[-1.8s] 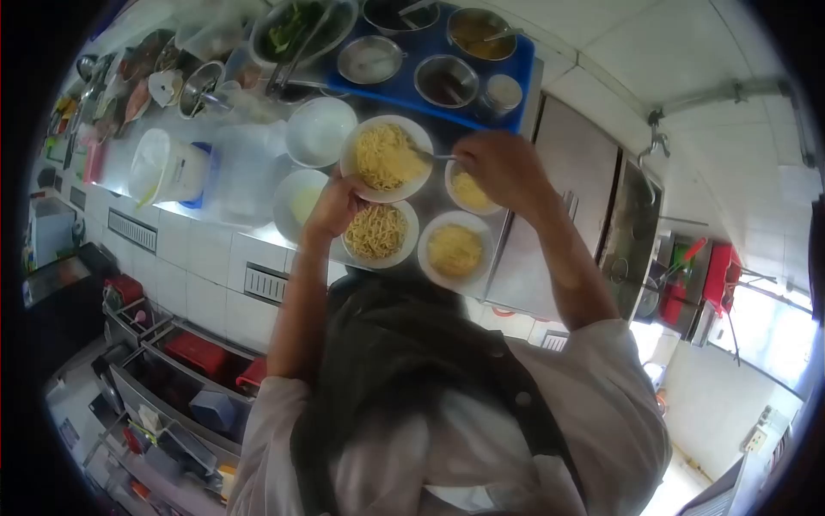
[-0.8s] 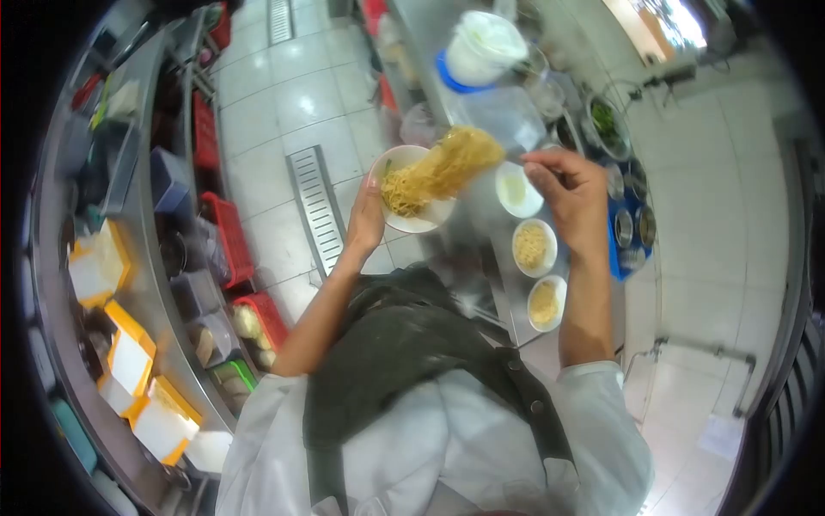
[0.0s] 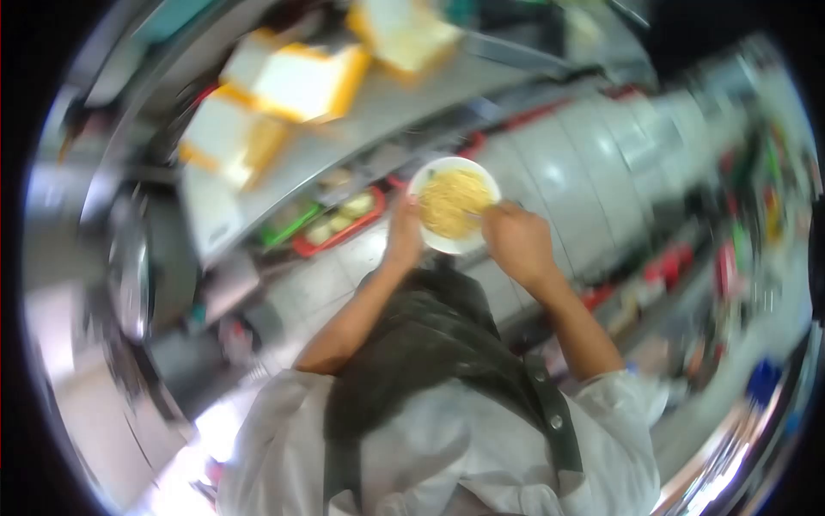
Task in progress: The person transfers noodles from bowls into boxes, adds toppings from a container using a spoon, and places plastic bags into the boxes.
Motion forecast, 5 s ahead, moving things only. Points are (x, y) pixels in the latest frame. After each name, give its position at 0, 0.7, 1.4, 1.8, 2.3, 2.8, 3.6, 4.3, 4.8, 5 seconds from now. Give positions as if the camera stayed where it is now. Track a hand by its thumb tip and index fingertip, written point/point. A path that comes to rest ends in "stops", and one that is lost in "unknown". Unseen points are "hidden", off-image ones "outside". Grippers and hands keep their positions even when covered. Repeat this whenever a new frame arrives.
white noodle bowl: (454, 204) (230, 167) (273, 109) (304, 97) (316, 80) (327, 75) (322, 62) (324, 68) (318, 68) (311, 73)
metal fork: (482, 213) (246, 131) (316, 72) (338, 84) (352, 62) (365, 59) (374, 70) (375, 68) (375, 66) (379, 75)
white and yellow takeaway box: (309, 84) (309, 84) (340, 83) (335, 88) stops
left hand: (411, 195)/(418, 183) (198, 193)/(217, 182) (239, 128)/(255, 123) (273, 105)/(280, 107) (295, 84)/(293, 80) (309, 75)/(307, 67) (313, 59)/(314, 45) (309, 65)/(307, 56) (302, 71)/(299, 53) (290, 77)/(287, 63)
right hand: (495, 223)/(496, 224) (245, 118)/(245, 117) (353, 91)/(341, 89) (356, 71)/(347, 72) (367, 57)/(367, 58) (380, 50)/(383, 56) (390, 67)/(383, 64) (393, 59)/(384, 55) (391, 58)/(388, 59) (389, 73)/(388, 75)

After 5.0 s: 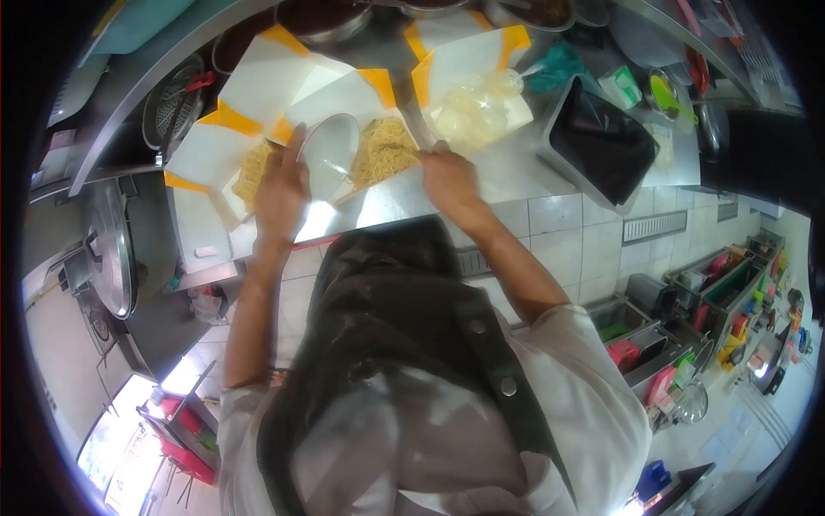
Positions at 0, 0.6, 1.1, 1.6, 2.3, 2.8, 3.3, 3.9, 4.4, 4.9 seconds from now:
white noodle bowl: (329, 157) (298, 205) (446, 348) (416, 506) (413, 488) (414, 488) (414, 488) (414, 488) (414, 488) hidden
white noodle bowl: hidden hidden (377, 491) (377, 491) (377, 491) (377, 491) (378, 487) (383, 512) (412, 491) (397, 428)
metal fork: (415, 152) (443, 178) (384, 426) (369, 491) (362, 502) (369, 501) (365, 499) (378, 513) (414, 493) (420, 466)
left hand: (300, 160)/(299, 129) (267, 226)/(258, 204) (420, 331)/(444, 335) (427, 507)/(430, 501) (420, 489)/(425, 482) (396, 480)/(399, 478) (385, 486)/(388, 484) (396, 514)/(393, 511) (420, 486)/(427, 482) (379, 411)/(401, 407)
right hand: (428, 168)/(426, 163) (453, 218)/(446, 205) (389, 422)/(395, 420) (359, 495)/(359, 493) (354, 509)/(352, 507) (364, 506)/(364, 505) (354, 503)/(357, 503) outside/(372, 515) (411, 499)/(415, 495) (426, 474)/(429, 467)

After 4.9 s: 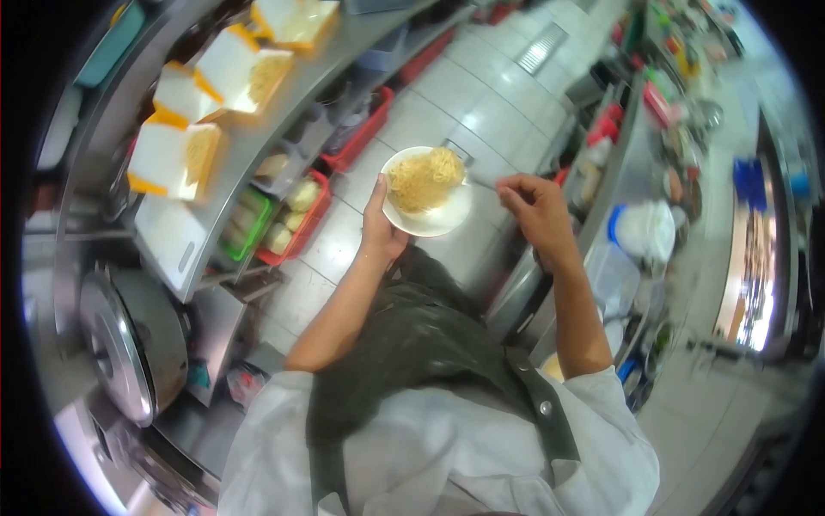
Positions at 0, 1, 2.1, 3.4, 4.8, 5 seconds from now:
white noodle bowl: (425, 191) (247, 89) (178, 92) (188, 84) (176, 70) (171, 83)
metal fork: (482, 183) (252, 48) (174, 51) hidden hidden (210, 59)
left hand: (381, 176)/(408, 169) (216, 112)/(229, 97) (160, 111)/(161, 110) (176, 96)/(170, 104) (167, 81)/(157, 79) (166, 90)/(151, 94)
right hand: (502, 191)/(499, 187) (264, 33)/(261, 37) (180, 43)/(179, 46) (213, 39)/(213, 41) (214, 37)/(213, 42) (222, 40)/(221, 46)

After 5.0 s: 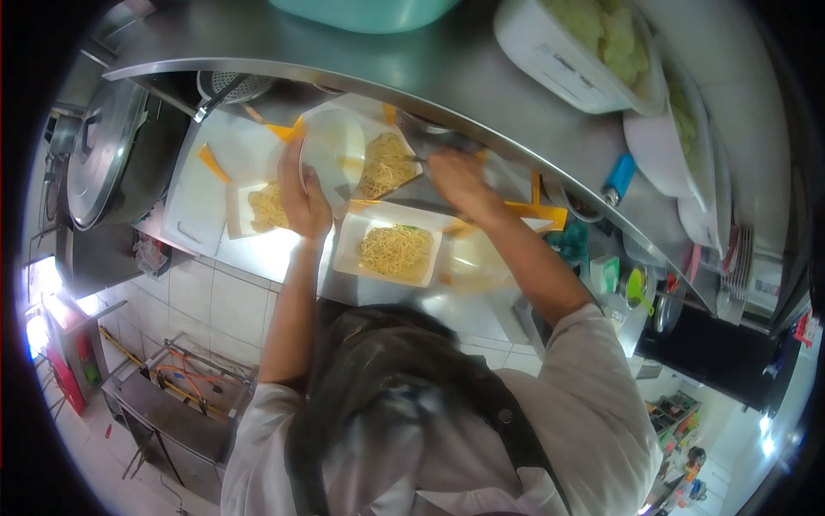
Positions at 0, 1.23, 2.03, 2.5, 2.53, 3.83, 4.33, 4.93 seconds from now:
white noodle bowl: (331, 159) (351, 362) outside (251, 514) (249, 509) hidden (253, 513) (253, 513)
metal fork: (412, 159) (367, 362) outside hidden hidden hidden hidden hidden
white and yellow takeaway box: (391, 244) (391, 244) (391, 244) (391, 244) (391, 244) (388, 253) (474, 438) (508, 508)
left hand: (312, 166)/(301, 135) (353, 348)/(373, 331) (318, 413)/(322, 399) (321, 432)/(323, 419) (321, 431)/(324, 416) (324, 240)/(327, 224) (453, 401)/(464, 377) (528, 491)/(522, 491)
right hand: (446, 167)/(438, 165) (375, 378)/(379, 369) outside (240, 502)/(244, 506) (238, 498)/(241, 501) (411, 273)/(412, 274) (475, 443)/(485, 432) (487, 510)/(489, 504)

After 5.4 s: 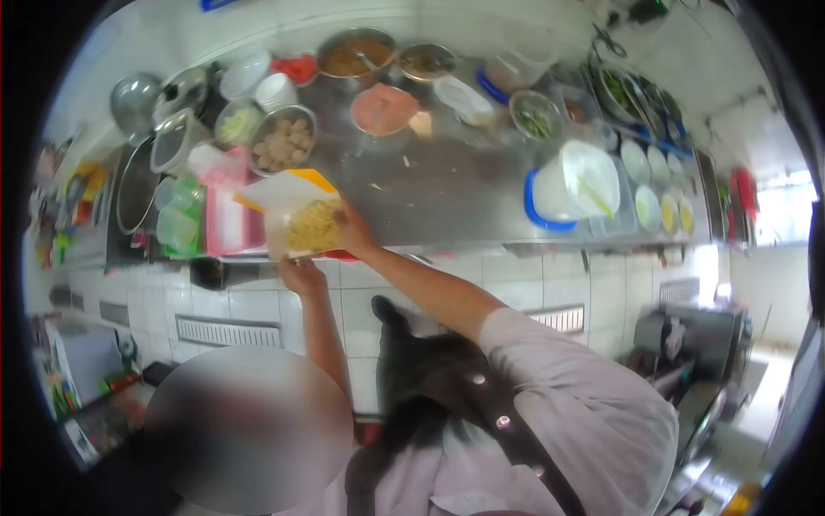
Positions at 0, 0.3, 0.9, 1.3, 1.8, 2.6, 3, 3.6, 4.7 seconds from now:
white and yellow takeaway box: (297, 214) (290, 198) stops
white and yellow takeaway box: (609, 503) (609, 503) (609, 503) (609, 501) (608, 495) (615, 506) (620, 493) (542, 293) (478, 190)
white and yellow takeaway box: (639, 480) (639, 480) (639, 480) (640, 477) (649, 459) (650, 453) (632, 413) (434, 273) (390, 189)
left hand: (282, 257)/(284, 250) (322, 255)/(325, 248) (609, 403)/(605, 399) (651, 450)/(651, 443) (644, 434)/(643, 435) (647, 435)/(644, 435) (611, 390)/(611, 393) (391, 309)/(409, 285) (325, 246)/(325, 253)
right hand: (332, 214)/(337, 198) (402, 291)/(402, 274) (592, 501)/(585, 501) (587, 507)/(584, 506) (589, 501)/(586, 500) (596, 514)/(598, 509) (601, 510)/(602, 502) (577, 326)/(563, 307) (365, 48)/(370, 49)

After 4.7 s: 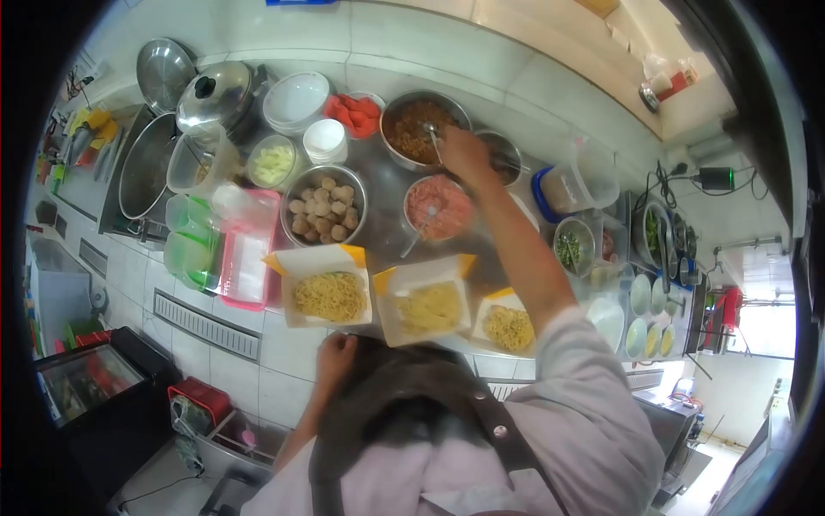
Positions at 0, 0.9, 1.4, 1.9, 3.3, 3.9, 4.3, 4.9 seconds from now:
metal serving spoon: (433, 137) (426, 132) (432, 120) (428, 116) (439, 124) (437, 120) (413, 131) (443, 123)
left hand: (353, 340)/(350, 342) (336, 327)/(345, 331) (347, 322)/(351, 321) (336, 355)/(338, 348) (294, 383)/(295, 376) (312, 377)/(313, 374) (298, 382)/(297, 375) (300, 398)/(299, 387)
right hand: (447, 143)/(451, 142) (433, 133)/(433, 136) (439, 125)/(437, 128) (439, 126)/(433, 128) (451, 135)/(451, 133) (451, 127)/(445, 128) (433, 132)/(431, 131) (453, 132)/(448, 133)

